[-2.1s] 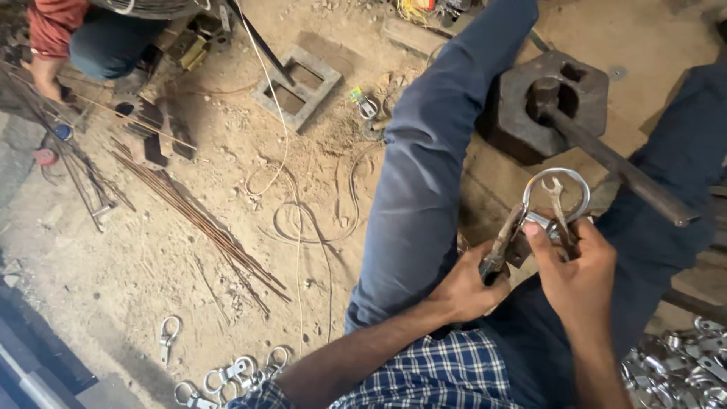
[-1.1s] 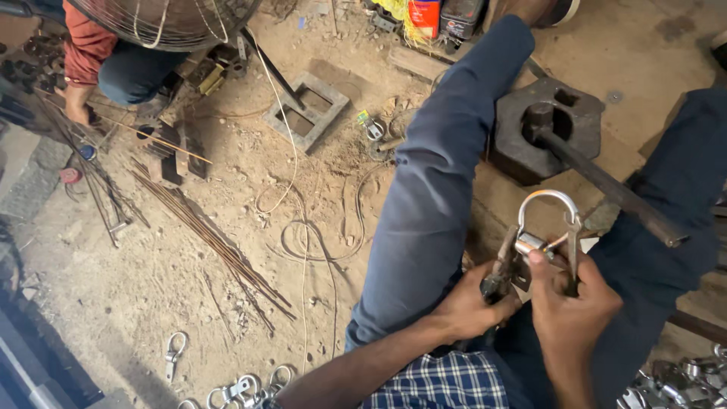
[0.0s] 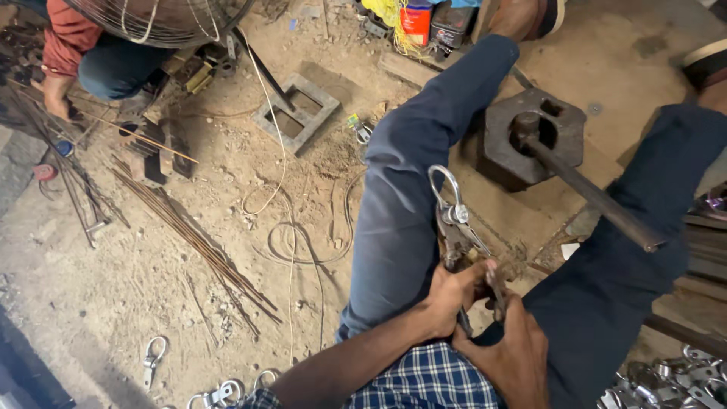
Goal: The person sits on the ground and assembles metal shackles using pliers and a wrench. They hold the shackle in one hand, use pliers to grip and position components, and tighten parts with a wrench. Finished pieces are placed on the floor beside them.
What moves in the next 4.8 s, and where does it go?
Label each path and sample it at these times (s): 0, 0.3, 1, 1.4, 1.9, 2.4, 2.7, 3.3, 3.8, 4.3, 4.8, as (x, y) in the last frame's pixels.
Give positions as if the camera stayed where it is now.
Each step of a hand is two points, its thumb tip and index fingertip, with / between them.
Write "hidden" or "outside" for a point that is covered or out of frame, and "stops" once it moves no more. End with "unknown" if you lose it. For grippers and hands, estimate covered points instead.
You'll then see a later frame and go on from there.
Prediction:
shiny metal shackle: (456, 211) (462, 213) (474, 216) (483, 212) (486, 213) (497, 220) (500, 220) (507, 225) (511, 227) (501, 222) (504, 226)
dark-handled pliers: (454, 256) (458, 259) (466, 265) (472, 259) (473, 260) (475, 267) (477, 264) (479, 268) (483, 268) (483, 273) (475, 265)
small open-ended wrench: (495, 293) (491, 294) (535, 258) (551, 255) (570, 248) (543, 282) (530, 271) (536, 278) (538, 280) (539, 287) (546, 268)
left hand: (492, 262)/(492, 262) (494, 261)/(490, 262) (494, 267)/(500, 271) (500, 267)/(497, 270) (501, 275)/(498, 275) (500, 285)/(504, 282) (497, 291)/(500, 285) (501, 291)/(505, 287) (506, 280)/(505, 280) (502, 266)/(508, 278) (506, 277)/(495, 279)
right hand: (456, 326)/(497, 303) (454, 327)/(494, 305) (550, 272)/(536, 262) (556, 273)/(547, 254) (578, 261)/(558, 247) (508, 282)/(515, 278) (504, 276)/(518, 270) (507, 278)/(514, 280) (508, 278)/(515, 279) (523, 283)/(522, 280) (554, 280)/(528, 268)

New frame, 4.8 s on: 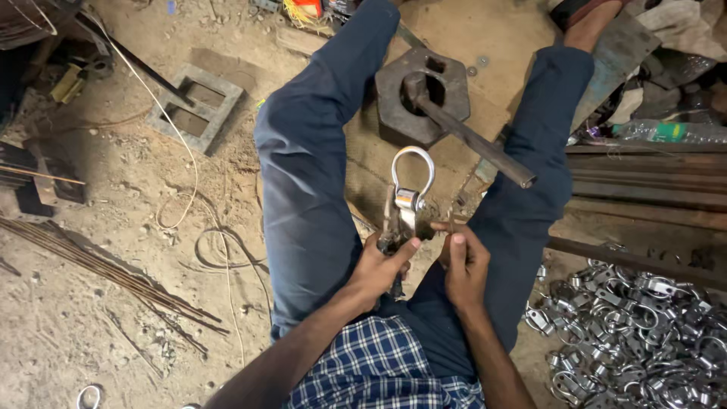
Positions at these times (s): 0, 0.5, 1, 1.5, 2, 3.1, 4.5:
shiny metal shackle: (409, 193) (414, 196) (412, 201) (419, 205) (414, 196) (417, 197) (395, 191)
dark-handled pliers: (390, 236) (393, 237) (397, 245) (396, 249) (398, 244) (399, 245) (379, 231)
small open-ended wrench: (451, 225) (462, 217) (447, 215) (447, 212) (440, 207) (442, 222) (416, 195)
left hand: (419, 241)/(411, 245) (421, 246)/(414, 244) (417, 255)/(419, 259) (420, 259)/(418, 265) (417, 239)/(421, 252) (405, 230)/(414, 245) (377, 216)/(391, 203)
right hand: (458, 235)/(437, 228) (469, 231)/(454, 218) (453, 224)/(450, 206) (458, 221)/(455, 202) (442, 215)/(446, 199) (438, 226)/(447, 218) (412, 203)/(411, 172)

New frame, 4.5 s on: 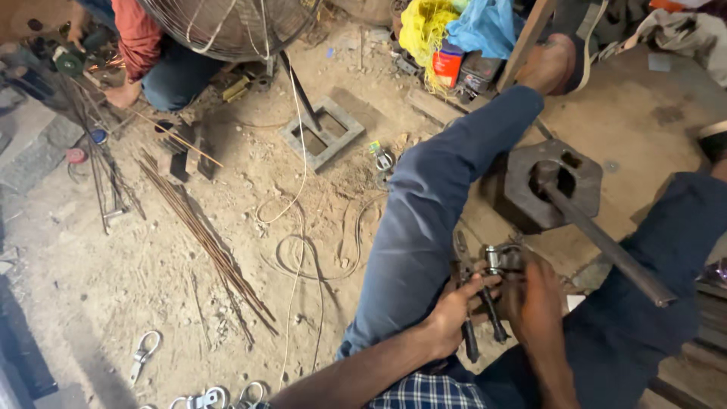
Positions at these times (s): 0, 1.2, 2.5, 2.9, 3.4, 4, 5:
shiny metal shackle: (500, 259) (505, 267) (502, 305) (508, 309) (525, 317) (518, 278) (529, 282)
dark-handled pliers: (470, 290) (487, 321) (491, 326) (494, 328) (499, 331) (499, 327) (502, 318)
small open-ended wrench: (517, 270) hidden (550, 268) stops
left hand: (476, 275)/(489, 269) (512, 350)/(511, 300) (502, 302)/(509, 299) (495, 324)/(510, 315) (508, 335)/(514, 312) (496, 338)/(506, 315) (503, 312)/(488, 285)
right hand: (513, 276)/(522, 247) (528, 282)/(538, 270) (509, 334)/(532, 305) (523, 329)/(528, 310) (551, 327)/(546, 316) (520, 294)/(525, 272) (542, 294)/(550, 277)

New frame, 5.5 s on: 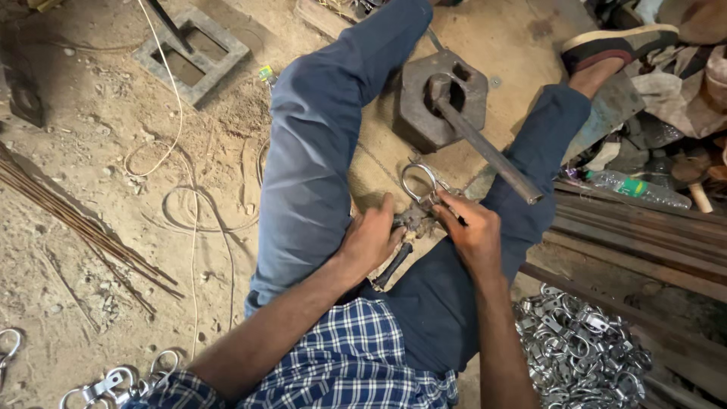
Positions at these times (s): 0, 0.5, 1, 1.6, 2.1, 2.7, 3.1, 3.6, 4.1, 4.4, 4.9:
shiny metal shackle: (425, 191) (426, 191) (421, 194) (422, 188) (446, 188) (440, 186) (444, 189) (468, 199) (474, 180) (457, 198) (455, 202)
dark-handled pliers: (407, 231) (405, 229) (397, 238) (401, 222) (420, 223) (404, 205) (398, 203) (401, 195) (404, 200) stops
left hand: (402, 229)/(389, 204) (403, 224)/(389, 207) (400, 225)/(392, 203) (405, 261)/(395, 231) (408, 241)/(412, 223) (390, 225)/(394, 197) (378, 239)/(381, 216) (384, 223)/(386, 205) (379, 226)/(383, 218) (379, 228)/(387, 215) (394, 234)/(395, 218)
right hand: (434, 208)/(441, 189) (441, 212)/(442, 191) (441, 213)/(437, 195) (441, 212)/(437, 188) (458, 219)/(457, 193) (440, 217)/(447, 189) (443, 215)/(453, 188) (473, 219)/(488, 198) (483, 199)/(496, 174) (462, 229)/(463, 201) (453, 229)/(458, 187)

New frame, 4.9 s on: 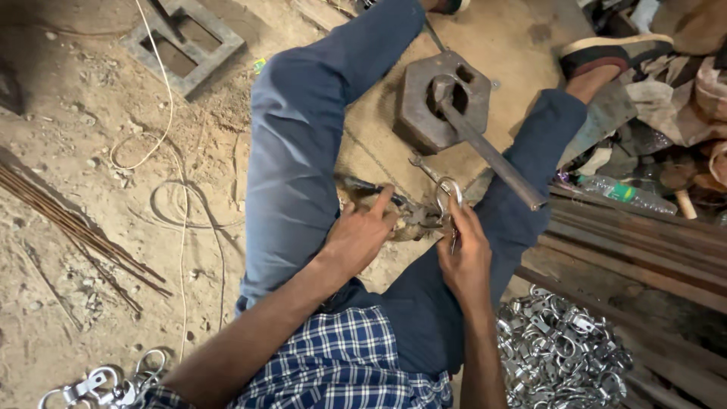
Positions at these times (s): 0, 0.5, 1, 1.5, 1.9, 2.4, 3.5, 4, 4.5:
shiny metal shackle: (450, 206) (440, 199) (427, 194) (442, 198) stops
dark-handled pliers: (395, 204) (393, 199) (392, 203) (391, 202) (393, 203) (396, 212) (401, 217) stops
left hand: (386, 235)/(388, 219) (386, 231)/(384, 218) (374, 222)/(382, 196) (357, 229)/(379, 177) (354, 234)/(379, 179) (369, 230)/(375, 197) (387, 221)/(387, 205) (391, 235)/(385, 214) (369, 232)/(378, 204)
right hand: (446, 233)/(454, 192) (436, 226)/(444, 185) (424, 232)/(428, 184) (444, 227)/(448, 185) (443, 226)/(450, 187) (433, 226)/(436, 186) (434, 229)/(439, 184) stops

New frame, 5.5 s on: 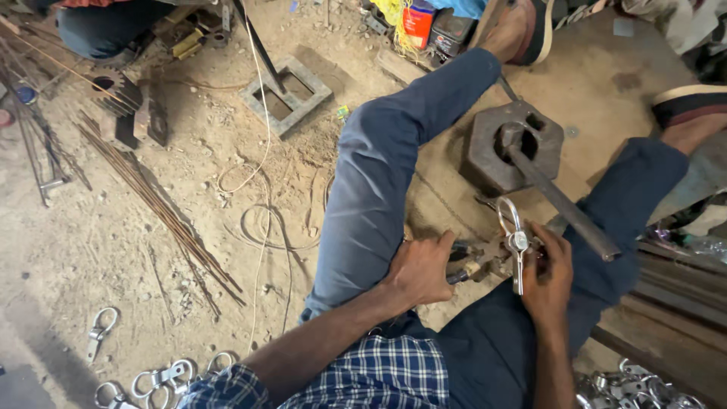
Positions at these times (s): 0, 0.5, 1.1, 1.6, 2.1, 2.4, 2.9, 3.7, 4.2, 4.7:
shiny metal shackle: (515, 240) (507, 248) (501, 238) (501, 237) (502, 240) (500, 241) (504, 242) (502, 236) (521, 242) (548, 254)
dark-handled pliers: (468, 258) (461, 258) (459, 253) (461, 253) (460, 254) (459, 253) (463, 253) (462, 252) (478, 257) (486, 266)
small open-ended wrench: (500, 211) (500, 211) (557, 250) (544, 238) (542, 246) (540, 248) (536, 249) (524, 249) (539, 258) (566, 275)
left hand: (441, 282)/(443, 242) (433, 280)/(438, 249) (435, 275)/(437, 245) (436, 274)/(438, 244) (436, 272)/(439, 241) (436, 272)/(439, 242) (438, 276)/(441, 245) (446, 281)/(445, 242) (457, 293)/(468, 241) (476, 301)/(462, 246)
right hand: (531, 252)/(536, 226) (520, 257)/(526, 230) (588, 264)/(576, 262) (576, 246)/(569, 241) (570, 247)/(565, 246) (567, 246)/(559, 245) (528, 253)/(537, 243) (494, 253)/(525, 242) (516, 257)/(535, 251) (541, 268)/(560, 270)

